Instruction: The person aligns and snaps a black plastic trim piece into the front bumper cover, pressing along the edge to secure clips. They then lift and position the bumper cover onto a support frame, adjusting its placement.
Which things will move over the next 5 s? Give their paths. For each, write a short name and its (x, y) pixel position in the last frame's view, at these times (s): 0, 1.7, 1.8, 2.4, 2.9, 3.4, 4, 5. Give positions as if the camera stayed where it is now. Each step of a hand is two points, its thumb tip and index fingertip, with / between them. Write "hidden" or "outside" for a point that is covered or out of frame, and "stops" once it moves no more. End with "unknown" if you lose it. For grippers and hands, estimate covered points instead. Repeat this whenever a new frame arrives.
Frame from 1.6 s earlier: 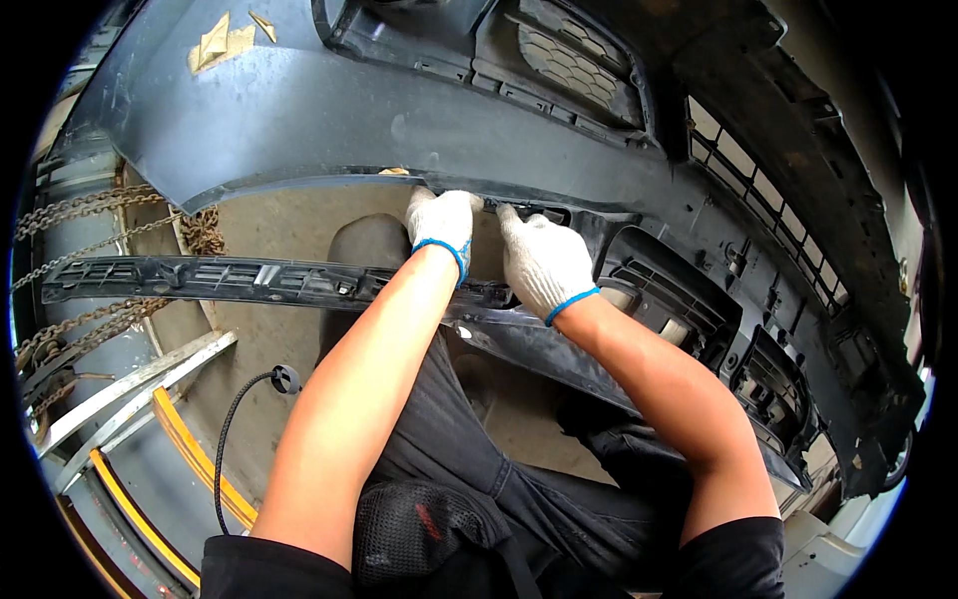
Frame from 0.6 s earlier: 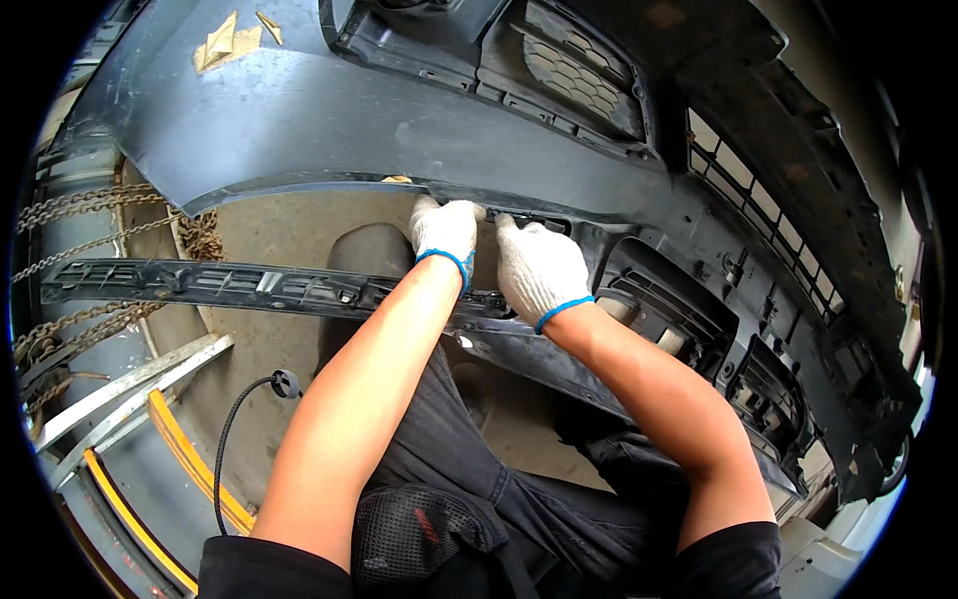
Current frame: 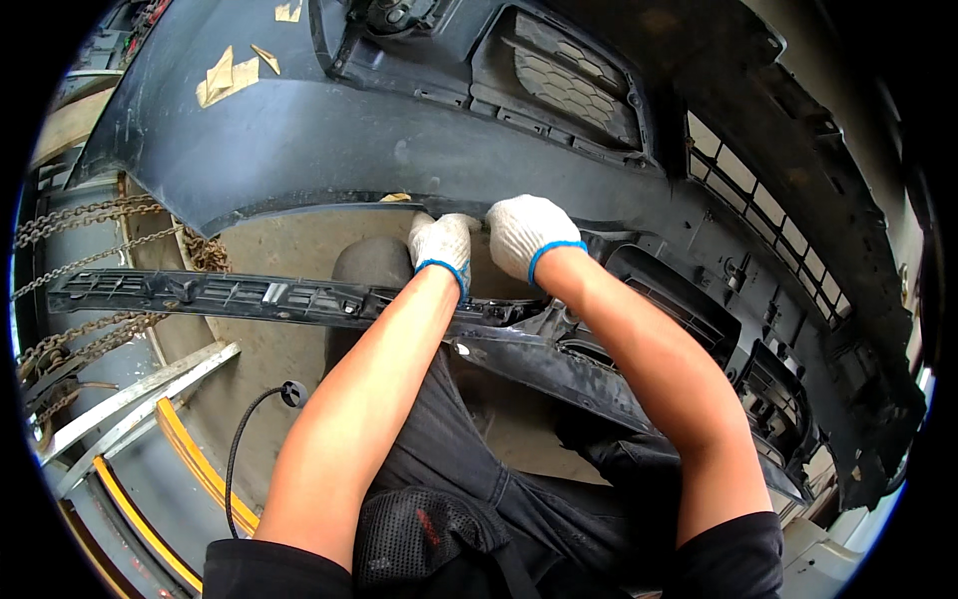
black front bumper cover: (721, 252) (723, 258) (723, 258) (722, 253) (727, 254) (744, 248) (738, 254) (773, 299)
black plastic grille with long trim arms: (696, 332) (678, 333) (678, 333) (612, 344) (637, 344) (683, 352) (699, 350) (713, 364)
thin metal pry tool: (485, 222) (496, 229) (496, 229) (492, 215) (488, 203) (671, 253) (564, 297) (669, 435)
left hand: (469, 222)/(448, 216) (473, 221)/(446, 219) (472, 221)/(446, 219) (460, 223)/(442, 222) (455, 218)/(444, 216) (453, 212)/(436, 211) (483, 209)/(455, 213) (486, 208)/(456, 212)
right hand: (500, 234)/(502, 235) (522, 260)/(519, 242) (520, 260)/(519, 243) (500, 225)/(504, 222) (516, 224)/(513, 217) (676, 266)/(674, 256) (577, 303)/(575, 300) (677, 442)/(682, 434)

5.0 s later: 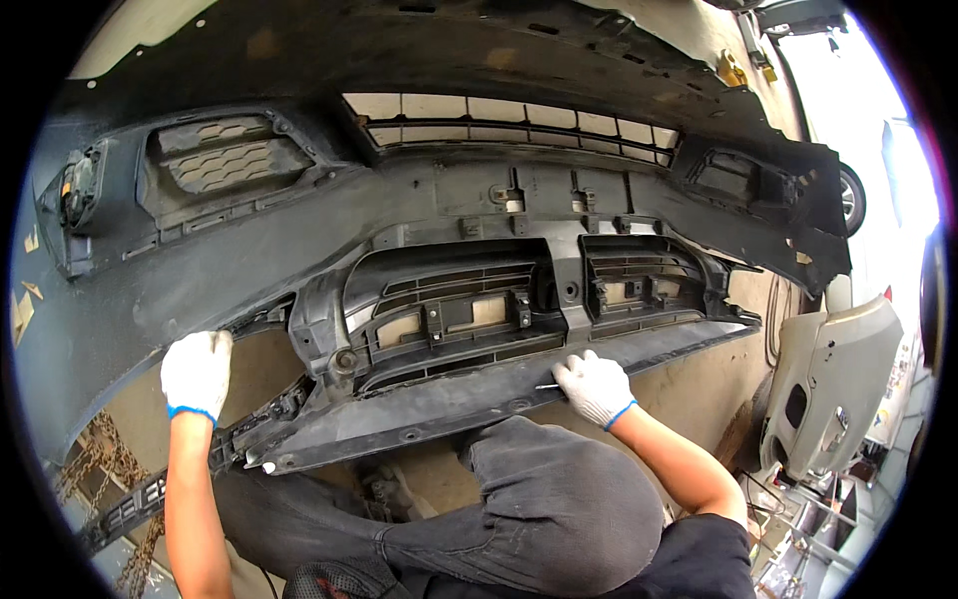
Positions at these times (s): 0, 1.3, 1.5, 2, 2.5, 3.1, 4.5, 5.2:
black front bumper cover: (542, 195) (560, 208) (564, 209) (559, 209) (540, 206) (532, 204) (547, 211) (562, 225)
black plastic grille with long trim arms: (521, 304) (525, 303) (529, 301) (524, 298) (510, 316) (499, 290) (490, 282) (527, 303)
thin metal pry tool: (551, 386) (531, 388) (539, 394) (555, 393) (375, 319) (382, 351) (364, 342) hidden
left hand: (219, 334)/(210, 348) (484, 355)/(478, 329) (471, 324)/(459, 304) (298, 348)/(251, 357) (255, 376)/(236, 380) (230, 415)/(244, 423) (264, 423)/(246, 384) (244, 417)/(237, 387)
right hand: (565, 387)/(565, 376) (551, 387)/(549, 376) (556, 392)/(548, 379) (569, 393)/(550, 378) (397, 335)/(407, 320) (386, 356)/(400, 344) (372, 364)/(377, 340) (594, 346)/(572, 331)

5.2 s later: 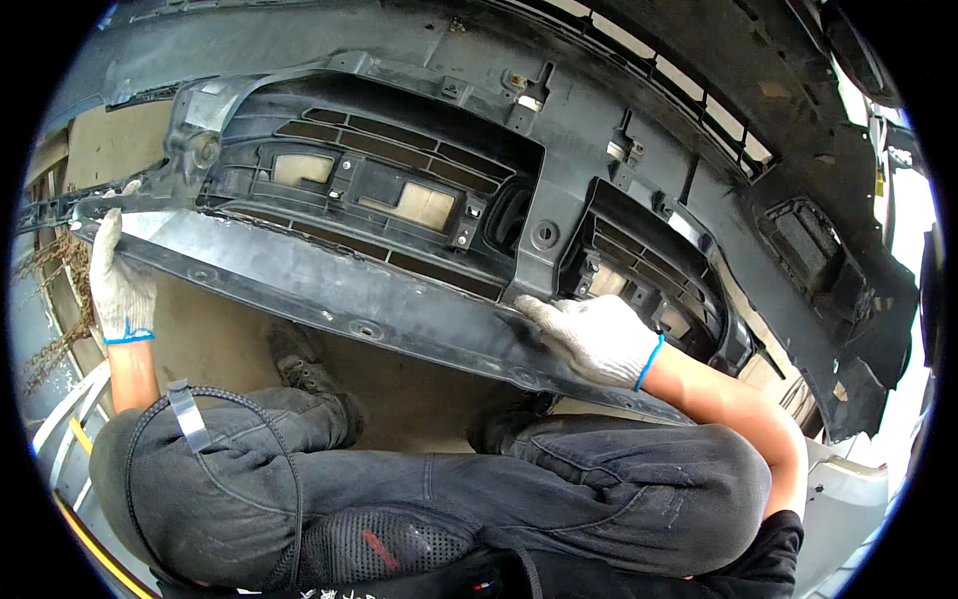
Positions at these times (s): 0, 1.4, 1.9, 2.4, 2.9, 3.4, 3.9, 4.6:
black front bumper cover: (576, 127) (568, 125) (573, 123) (564, 128) (561, 126) (438, 66) (544, 133) (558, 135)
black plastic grille with long trim arms: (476, 217) (471, 215) (471, 212) (470, 215) (464, 213) (468, 220) (397, 225) (437, 237)
thin metal pry tool: hidden (494, 294) (485, 302) (498, 303) (498, 299) outside (372, 89) outside
left hand: (111, 218)/(127, 189) (119, 226)/(133, 208) (303, 289)/(337, 286) (342, 328)/(368, 319) (285, 288)/(300, 274) (379, 312)/(384, 307) (374, 321)/(381, 319) (383, 335)/(384, 327)
right hand: (556, 336)/(535, 299) (510, 300)/(516, 282) (516, 328)/(508, 308) (524, 327)/(523, 308) (523, 319)/(525, 302) (507, 65)/(474, 46) (377, 109)/(398, 114) (380, 135)/(394, 134)

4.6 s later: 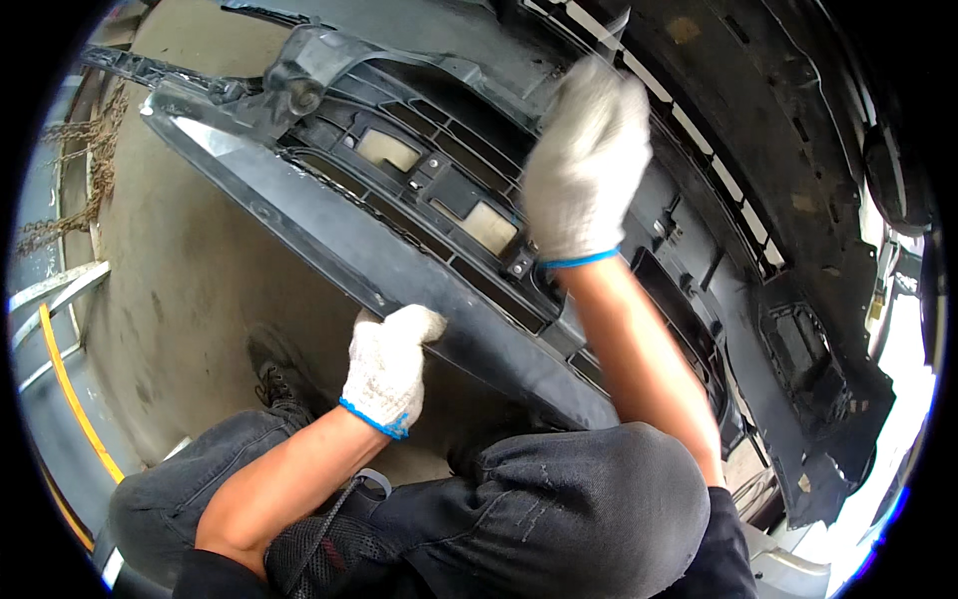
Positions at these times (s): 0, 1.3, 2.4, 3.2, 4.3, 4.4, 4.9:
black front bumper cover: (651, 202) (670, 200) hidden hidden hidden hidden hidden
black plastic grille with long trim arms: (516, 252) (610, 324) hidden hidden hidden hidden hidden
thin metal pry tool: (614, 36) (790, 531) (748, 469) (738, 455) (742, 455) (738, 456) (731, 453)
left hand: (432, 324)/(435, 317) (504, 290)/(507, 292) unknown
right hand: (502, 140)/(510, 145) (771, 519)/(777, 509) (741, 496)/(747, 483) (743, 475)/(739, 469) (747, 468)/(739, 468) (742, 467)/(732, 475) (733, 470)/(727, 476)

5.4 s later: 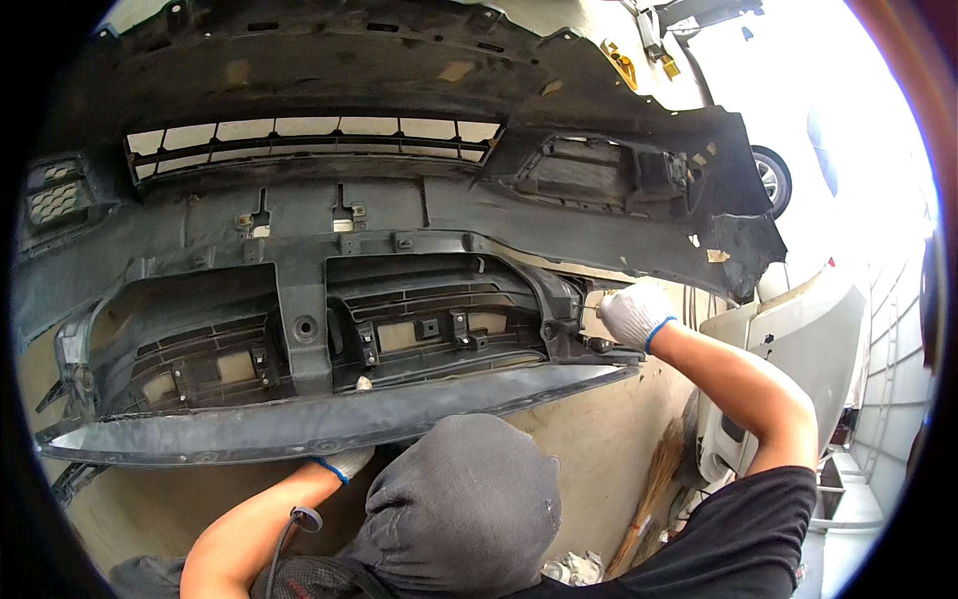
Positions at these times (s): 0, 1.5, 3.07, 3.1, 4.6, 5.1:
black plastic grille with long trim arms: hidden (302, 328) (355, 335) stops
right hand: (604, 311)/(619, 318) (621, 305)/(629, 304) (624, 296)/(624, 297) (625, 296)/(624, 297) (609, 302)/(613, 293) (617, 319)/(613, 313)

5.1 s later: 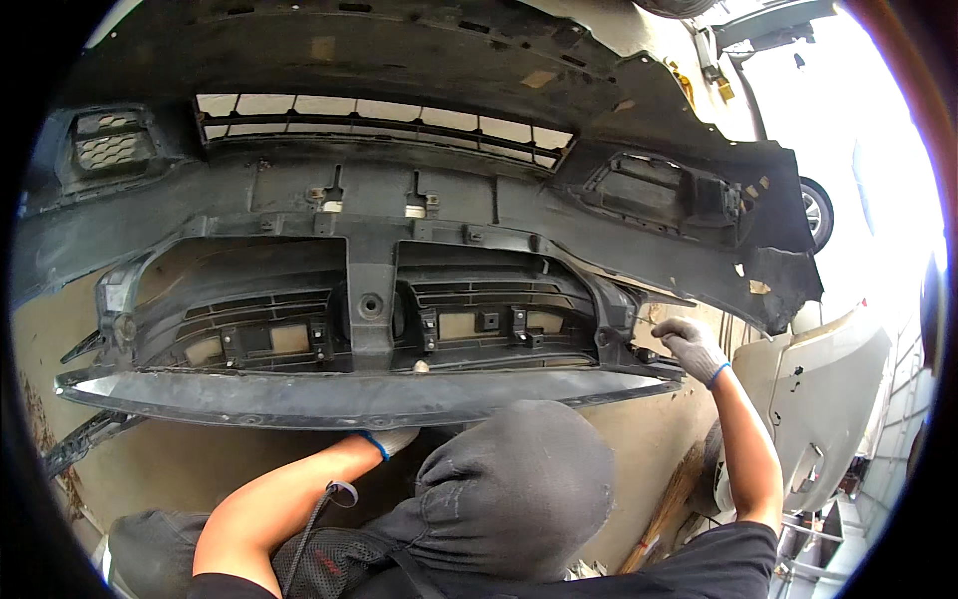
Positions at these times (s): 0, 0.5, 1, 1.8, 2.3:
right hand: (665, 333)/(662, 327) (664, 316)/(667, 315) (673, 312)/(673, 316) (670, 315)/(674, 316) (668, 321)/(672, 318)

